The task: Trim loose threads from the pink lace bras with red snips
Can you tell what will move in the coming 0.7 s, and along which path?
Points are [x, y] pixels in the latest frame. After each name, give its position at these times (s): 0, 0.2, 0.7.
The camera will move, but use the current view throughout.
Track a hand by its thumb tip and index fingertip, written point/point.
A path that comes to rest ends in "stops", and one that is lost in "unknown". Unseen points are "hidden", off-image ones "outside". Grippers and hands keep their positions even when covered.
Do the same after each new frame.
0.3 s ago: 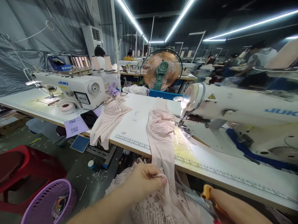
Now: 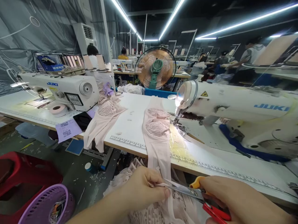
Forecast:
red and yellow handled scissors: [200, 195] [194, 197] [195, 198]
pink lace bra: [161, 212] [160, 208] [160, 205]
right hand: [203, 220]/[210, 210] [196, 217]/[207, 210] [194, 218]/[210, 213]

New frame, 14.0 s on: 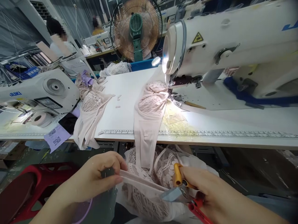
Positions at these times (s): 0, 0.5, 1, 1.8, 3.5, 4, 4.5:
red and yellow handled scissors: [183, 194] hidden hidden [191, 156] hidden hidden [180, 191]
pink lace bra: [145, 198] [140, 191] [170, 190] [166, 180] [136, 190] [141, 193] [146, 196]
left hand: [120, 178]/[114, 181] [131, 174]/[132, 150] [159, 169]/[156, 142] [162, 166]/[155, 177] [135, 197]/[128, 209] unknown

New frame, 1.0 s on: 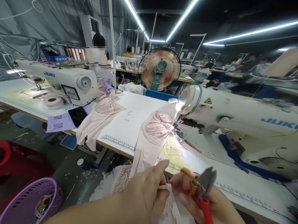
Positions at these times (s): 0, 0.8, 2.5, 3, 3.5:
red and yellow handled scissors: hidden [191, 187] hidden hidden [170, 222]
pink lace bra: [170, 210] [164, 202] [131, 203] [134, 208] [138, 214]
left hand: [159, 189]/[170, 162] [163, 187]/[153, 196] [131, 208]/[117, 221] unknown

